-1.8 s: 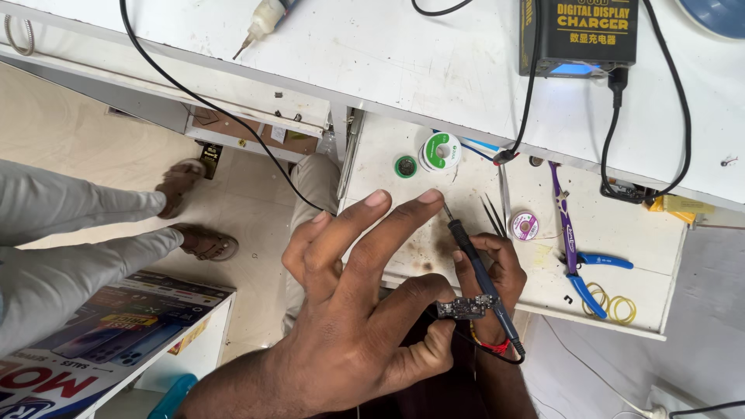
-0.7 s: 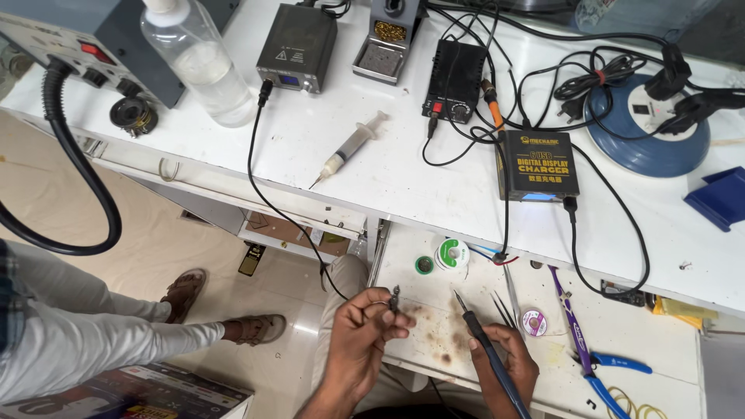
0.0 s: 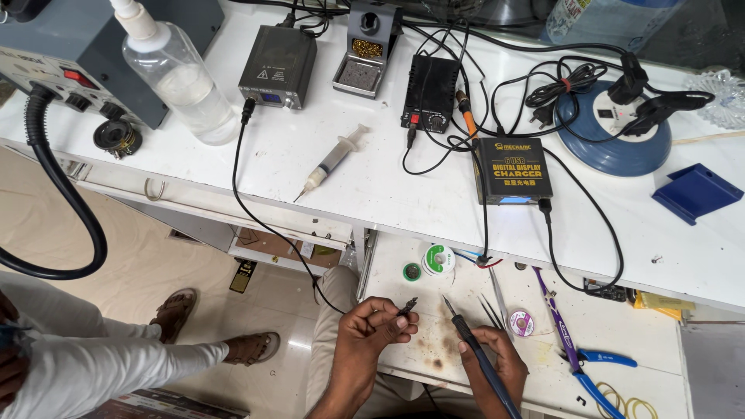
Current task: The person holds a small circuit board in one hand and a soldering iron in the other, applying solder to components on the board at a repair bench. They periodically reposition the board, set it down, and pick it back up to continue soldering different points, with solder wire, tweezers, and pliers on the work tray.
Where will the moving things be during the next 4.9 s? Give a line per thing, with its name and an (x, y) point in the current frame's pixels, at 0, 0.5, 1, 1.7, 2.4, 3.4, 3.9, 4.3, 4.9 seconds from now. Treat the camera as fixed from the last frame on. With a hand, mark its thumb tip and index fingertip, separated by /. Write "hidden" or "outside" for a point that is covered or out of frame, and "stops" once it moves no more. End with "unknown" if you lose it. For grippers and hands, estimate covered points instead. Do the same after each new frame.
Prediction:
small circuit board: (407, 307) (419, 311) (418, 313) (413, 312) (412, 325) (412, 313) stops

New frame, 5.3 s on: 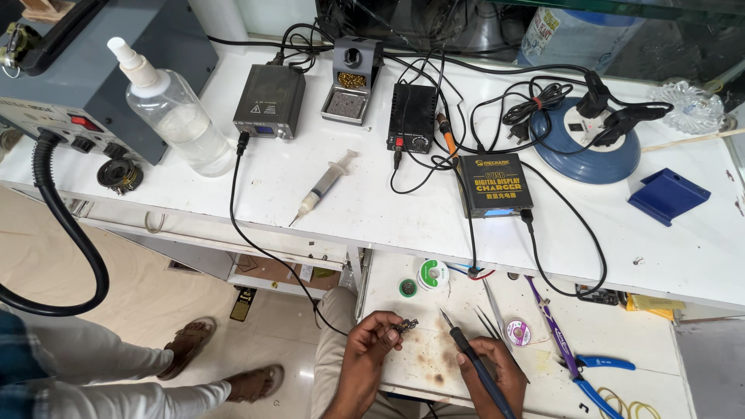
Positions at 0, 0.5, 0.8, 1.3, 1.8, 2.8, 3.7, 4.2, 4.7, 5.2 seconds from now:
small circuit board: (405, 326) (407, 329) (407, 331) (408, 332) (408, 332) (435, 341) (459, 367) (461, 368) (416, 328) (413, 330)
dark blue soldering iron: (475, 362) (474, 361) (474, 361) (474, 362) (473, 361) (481, 372) (484, 375) (484, 373) (488, 376) (476, 396)
left hand: (398, 330)/(401, 323) (401, 334)/(401, 327) (401, 335)/(400, 330) (401, 335)/(400, 333) (401, 336)/(400, 334) (413, 346)/(426, 333) (432, 376)/(447, 363) (433, 377)/(445, 366) (408, 340)/(413, 324) (411, 343)/(407, 323)
right hand: (459, 353)/(468, 344) (459, 352)/(467, 343) (458, 352)/(466, 342) (458, 352)/(466, 343) (457, 352)/(466, 343) (463, 357)/(475, 346) (463, 361)/(473, 347) (462, 360)/(474, 347) (466, 358)/(477, 347) (455, 381)/(467, 364)

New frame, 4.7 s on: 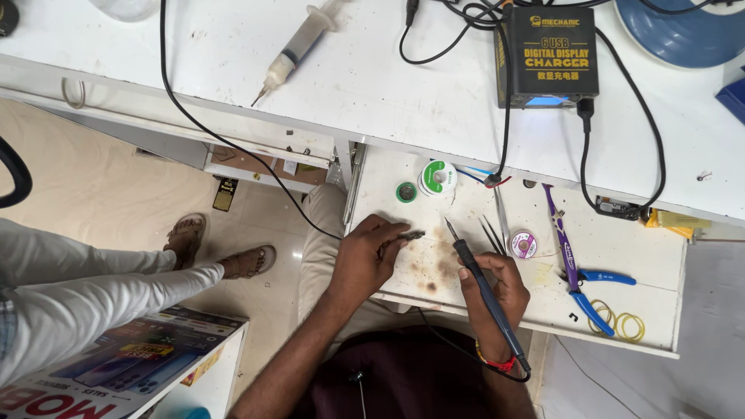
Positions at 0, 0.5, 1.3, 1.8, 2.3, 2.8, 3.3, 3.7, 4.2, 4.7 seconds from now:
dark blue soldering iron: (483, 286) (467, 303) stops
right hand: (462, 268)/(475, 258) (447, 287)/(461, 273) (443, 287)/(454, 272) stops

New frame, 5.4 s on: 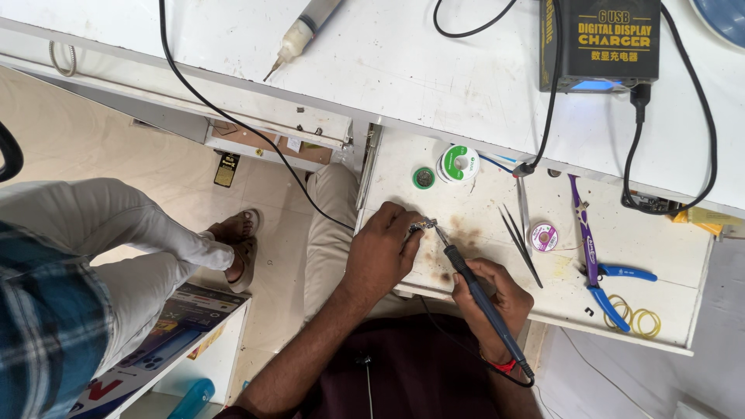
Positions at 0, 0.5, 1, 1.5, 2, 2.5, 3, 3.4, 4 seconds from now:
dark blue soldering iron: (476, 291) (477, 290) (477, 290) (477, 290) (483, 293) (496, 265) (510, 286) (525, 309) (549, 311)
right hand: (456, 273)/(470, 258) (458, 274)/(471, 259) (457, 275)/(470, 260) (455, 274)/(469, 259) (465, 275)/(481, 264) (485, 255)/(507, 243) (495, 266)/(525, 259) (514, 282)/(554, 285) (538, 277)/(582, 284)

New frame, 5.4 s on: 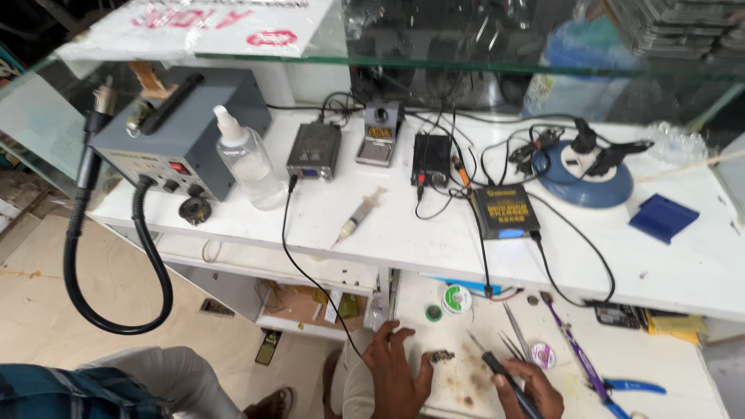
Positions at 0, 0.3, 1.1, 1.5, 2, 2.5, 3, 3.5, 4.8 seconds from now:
dark blue soldering iron: (505, 379) (522, 408) outside stops
left hand: (428, 353)/(410, 323) (429, 365)/(422, 344) (441, 375)/(439, 357) stops
right hand: (490, 356)/(501, 344) (497, 383)/(512, 365) (482, 400)/(488, 383) stops

